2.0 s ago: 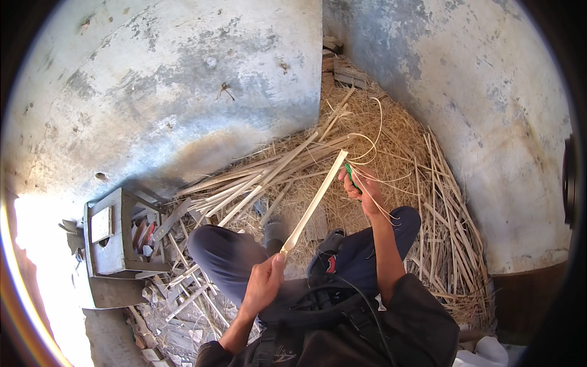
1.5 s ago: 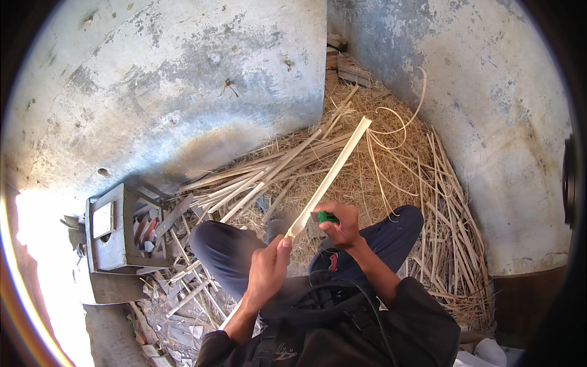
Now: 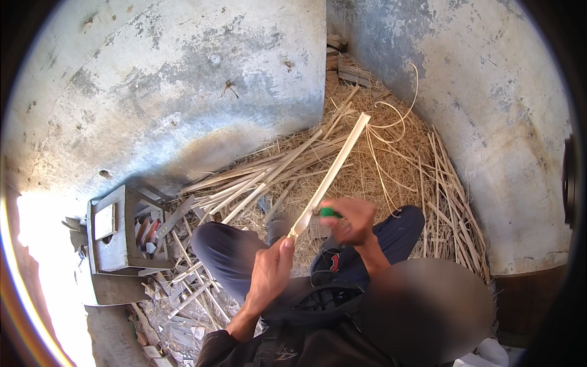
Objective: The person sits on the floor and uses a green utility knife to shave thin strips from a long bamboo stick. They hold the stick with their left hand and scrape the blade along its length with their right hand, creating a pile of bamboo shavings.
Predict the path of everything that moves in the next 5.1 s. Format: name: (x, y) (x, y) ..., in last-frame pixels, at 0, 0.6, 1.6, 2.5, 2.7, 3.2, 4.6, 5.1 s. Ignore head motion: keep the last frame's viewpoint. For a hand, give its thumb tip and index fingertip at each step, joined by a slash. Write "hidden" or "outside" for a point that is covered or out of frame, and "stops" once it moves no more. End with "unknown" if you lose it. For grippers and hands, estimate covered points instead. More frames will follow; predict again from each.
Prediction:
long split bamboo stick: (323, 188) (318, 212) (321, 195) (326, 190) (324, 191) (322, 208) (322, 194) (321, 214)
green utility knife: (329, 213) (367, 174) (336, 211) (330, 217) (330, 215) (362, 185) (331, 209) (370, 177)
left hand: (288, 239)/(290, 253) (284, 255)/(284, 275) (285, 245)/(287, 260) (290, 243)/(294, 264) (289, 244)/(294, 264) (288, 254)/(288, 275) (288, 248)/(290, 263) (287, 258)/(285, 281)
right hand: (320, 216)/(327, 202) (356, 169)/(358, 160) (330, 216)/(327, 206) (319, 224)/(324, 207) (320, 221)/(325, 204) (350, 187)/(353, 175) (321, 216)/(327, 200) (359, 175)/(357, 169)

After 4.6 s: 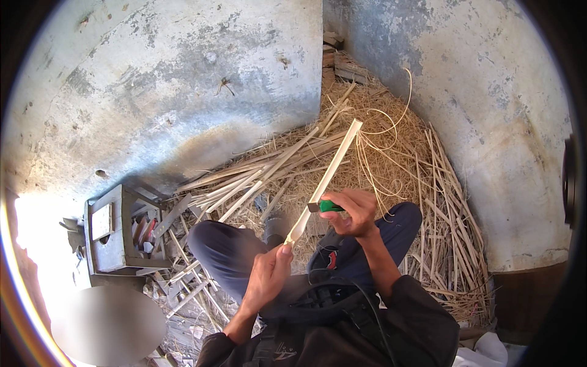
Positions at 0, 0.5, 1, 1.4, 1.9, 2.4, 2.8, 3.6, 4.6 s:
long split bamboo stick: (319, 191) (318, 212) (320, 205) (318, 207) (310, 210) (299, 184) (310, 179) (312, 179) (319, 179)
green utility knife: (328, 206) (367, 174) (351, 190) (350, 184) (353, 172) (332, 197) (322, 214) stops
left hand: (286, 246)/(288, 261) (284, 256)/(283, 279) (284, 252)/(283, 275) (285, 254)/(283, 278) (279, 254)/(278, 277) (274, 239)/(282, 259) (279, 235)/(285, 252) (285, 236)/(286, 251) (289, 239)/(283, 248)
right hand: (318, 213)/(325, 197) (357, 171)/(355, 166) (339, 194)/(342, 181) (340, 189)/(344, 175) (347, 170)/(338, 170) (334, 201)/(323, 193) (311, 222)/(314, 206) (310, 225)/(314, 206) (313, 223)/(318, 203)

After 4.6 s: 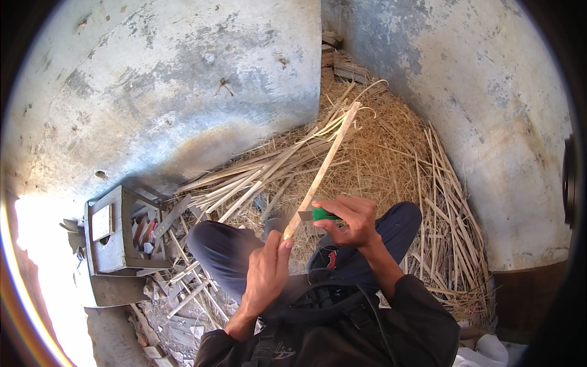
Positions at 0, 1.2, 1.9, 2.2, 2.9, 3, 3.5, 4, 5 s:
long split bamboo stick: (317, 180) (304, 186) (318, 192) (317, 194) (327, 235) (319, 231) (295, 175) (313, 175) (320, 179)
green utility knife: (321, 215) (349, 192) (335, 196) (337, 193) (397, 144) (414, 146) (364, 172) (316, 214) (322, 210)
left hand: (287, 239)/(282, 248) (278, 244)/(273, 253) (288, 249)/(281, 257) (288, 249)/(281, 257) (290, 280)/(291, 277) (282, 273)/(282, 275) (266, 227)/(270, 251) (284, 234)/(280, 249) (290, 237)/(281, 248)
right hand: (312, 223)/(316, 203) (338, 196)/(343, 186) (323, 204)/(329, 188) (326, 199)/(332, 185) (392, 137)/(391, 140) (405, 136)/(399, 135) (361, 176)/(358, 170) (306, 224)/(313, 206) (315, 216)/(323, 199)

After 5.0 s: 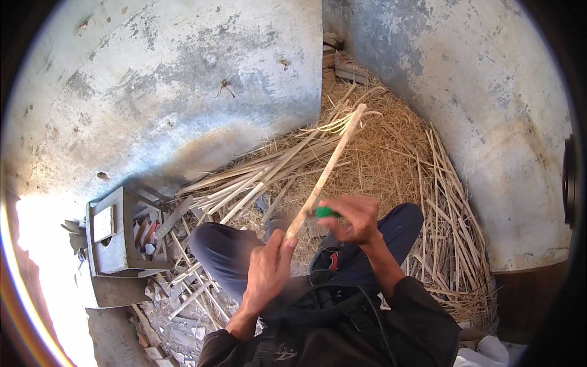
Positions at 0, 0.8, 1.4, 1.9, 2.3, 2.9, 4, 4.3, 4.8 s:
long split bamboo stick: (322, 181) (320, 188) (326, 190) (325, 193) (322, 220) (285, 196) (325, 176) (322, 177) (315, 179)
green utility knife: (325, 212) (327, 222) (327, 216) (330, 213) (380, 166) (385, 172) (328, 213) (330, 206) (324, 207)
left hand: (292, 239)/(283, 250) (292, 247)/(283, 255) (295, 249)/(286, 256) (293, 249)/(284, 258) (291, 267)/(283, 272) (262, 233)/(270, 260) (290, 234)/(295, 259) (292, 229)/(297, 254) (285, 232)/(289, 255)
right hand: (318, 218)/(325, 200) (313, 232)/(322, 214) (316, 224)/(325, 209) (320, 221)/(329, 205) (375, 165)/(377, 158) (376, 172)/(381, 167) (319, 223)/(321, 205) (321, 215)/(324, 198) (316, 214)/(320, 198)

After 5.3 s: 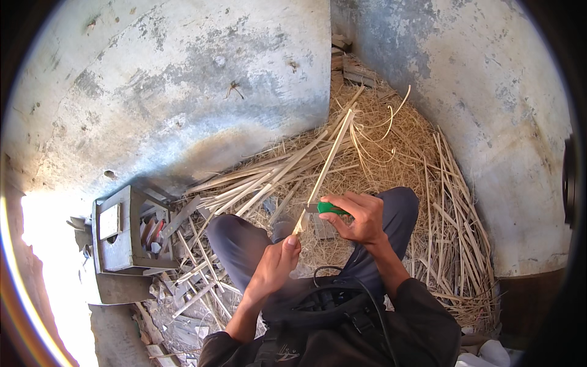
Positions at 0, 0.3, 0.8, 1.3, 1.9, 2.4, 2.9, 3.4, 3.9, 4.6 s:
long split bamboo stick: (320, 182) (318, 197) (313, 185) (323, 194) (323, 204) (250, 191) (167, 102) (145, 132) (233, 160) (269, 176)
green utility knife: (328, 207) (363, 176) (347, 198) (352, 183) (363, 168) (390, 146) (344, 134) (333, 154) (353, 141) (362, 134)
left hand: (290, 234)/(292, 259) (287, 249)/(289, 271) (284, 242)/(285, 263) (294, 251)/(292, 263) (294, 274)/(297, 271) (237, 230)/(251, 250) (160, 119)/(187, 135) (46, 161)/(69, 156) (128, 211)/(148, 207) (191, 218)/(204, 216)
right hand: (320, 216)/(325, 198) (354, 176)/(360, 168) (335, 202)/(341, 189) (339, 187)/(348, 175) (367, 156)/(371, 161) (381, 147)/(386, 140) (334, 143)/(334, 133) (319, 158)/(312, 152) (335, 144)/(338, 142) (347, 140)/(346, 149)

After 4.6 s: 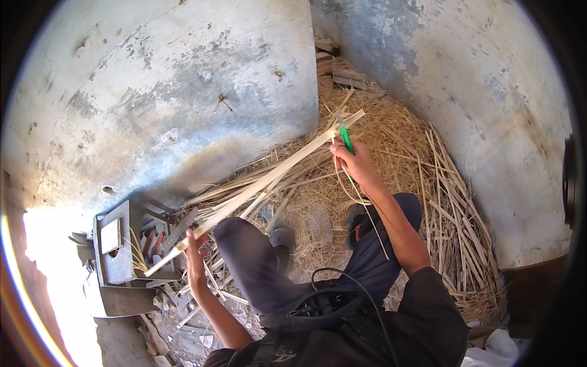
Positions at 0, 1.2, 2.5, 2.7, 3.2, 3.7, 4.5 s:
long split bamboo stick: (258, 186) (292, 180) (315, 163) (313, 171) (316, 164) (318, 108) (318, 108)
green utility knife: (346, 139) (325, 164) (347, 147) (376, 122) (403, 95) (327, 169) (311, 195)
left hand: (187, 231)/(200, 228) (270, 220)/(280, 231) (286, 202)/(273, 179) (261, 243)/(241, 214) (245, 259)/(241, 254) (270, 229)/(276, 236) (274, 230)/(276, 234)
right hand: (331, 145)/(331, 154) (329, 167)/(318, 153) (323, 151)/(315, 147) (349, 124)/(341, 122) (383, 86)/(373, 83) (318, 179)/(316, 161) (303, 210)/(300, 182)

